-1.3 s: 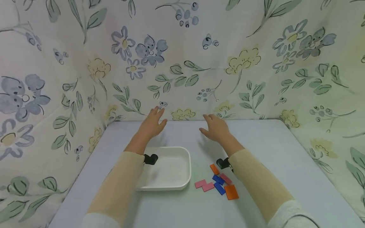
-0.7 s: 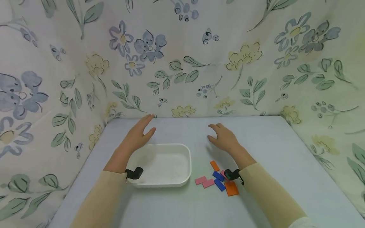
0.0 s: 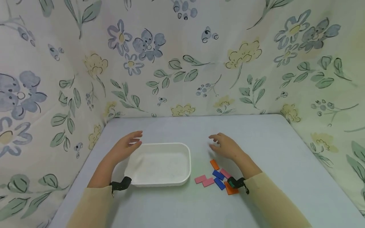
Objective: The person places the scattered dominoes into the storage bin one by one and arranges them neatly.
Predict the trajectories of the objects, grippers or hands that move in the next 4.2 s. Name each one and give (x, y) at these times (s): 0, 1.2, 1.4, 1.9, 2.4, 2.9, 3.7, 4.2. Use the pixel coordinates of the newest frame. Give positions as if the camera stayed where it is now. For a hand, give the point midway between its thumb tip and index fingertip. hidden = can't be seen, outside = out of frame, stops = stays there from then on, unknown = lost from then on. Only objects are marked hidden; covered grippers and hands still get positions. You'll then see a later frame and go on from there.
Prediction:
pink domino: (200, 179) (200, 179) (200, 179) (200, 179) (201, 178) (201, 176) (200, 162) (186, 160)
left hand: (141, 137) (132, 151) stops
right hand: (210, 143) (211, 168) (209, 172) (202, 180) (202, 181) (202, 175) (200, 164) (185, 162)

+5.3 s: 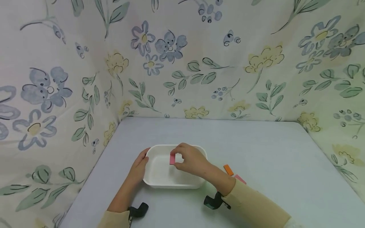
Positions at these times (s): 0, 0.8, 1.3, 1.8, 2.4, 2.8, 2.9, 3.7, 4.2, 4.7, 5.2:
pink domino: (172, 159) (166, 160) (161, 161) (159, 162) stops
right hand: (172, 161) (164, 162) (161, 162) (159, 163) (157, 165) (158, 165) (159, 166) (159, 169) (160, 170) (164, 170) (171, 168)

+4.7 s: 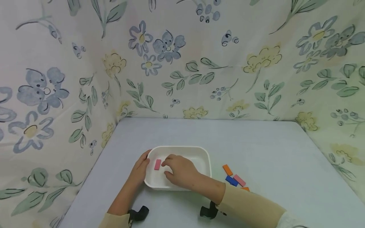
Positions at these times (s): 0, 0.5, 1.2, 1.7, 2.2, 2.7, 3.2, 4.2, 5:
right hand: (163, 170) (170, 168) (185, 171) (201, 167) (216, 166) (233, 164) (237, 172) (240, 181) (240, 183)

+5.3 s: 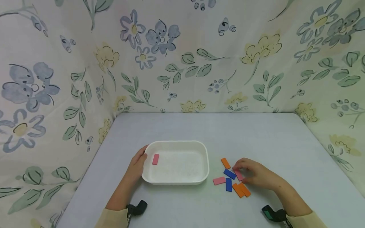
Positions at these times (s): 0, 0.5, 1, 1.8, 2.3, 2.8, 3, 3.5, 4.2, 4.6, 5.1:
pink domino: (239, 175) (239, 174) (238, 174) (233, 167) (223, 162) (214, 157) (210, 156) (201, 158) (192, 157) (188, 157) (178, 157)
right hand: (237, 177) (238, 175) (239, 175) (233, 171) (225, 167) (215, 162) (212, 162) (203, 163) (194, 163) (189, 163) (179, 162)

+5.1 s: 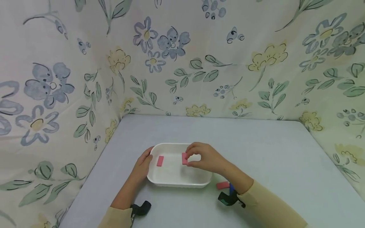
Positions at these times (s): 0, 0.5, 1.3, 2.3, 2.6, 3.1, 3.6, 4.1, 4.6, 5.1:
pink domino: (185, 158) (176, 159) (167, 160) (166, 161) stops
right hand: (185, 164) (176, 165) (167, 164) (166, 164) (165, 164) (164, 163) (169, 164) (185, 164) (202, 163) (218, 163)

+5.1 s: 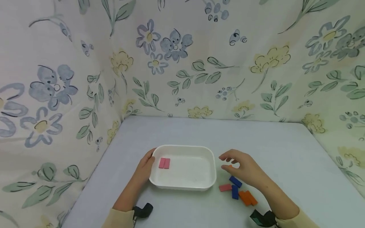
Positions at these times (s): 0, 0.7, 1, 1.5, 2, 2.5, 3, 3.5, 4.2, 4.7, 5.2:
pink domino: (225, 187) (225, 187) (225, 188) (225, 187) (225, 185) (225, 184) (225, 183) (225, 183) (218, 167) (201, 158) (189, 157)
right hand: (220, 165) (224, 183) (225, 190) (227, 192) (229, 192) (227, 188) (226, 187) (225, 186) (218, 169) (202, 161) (189, 158)

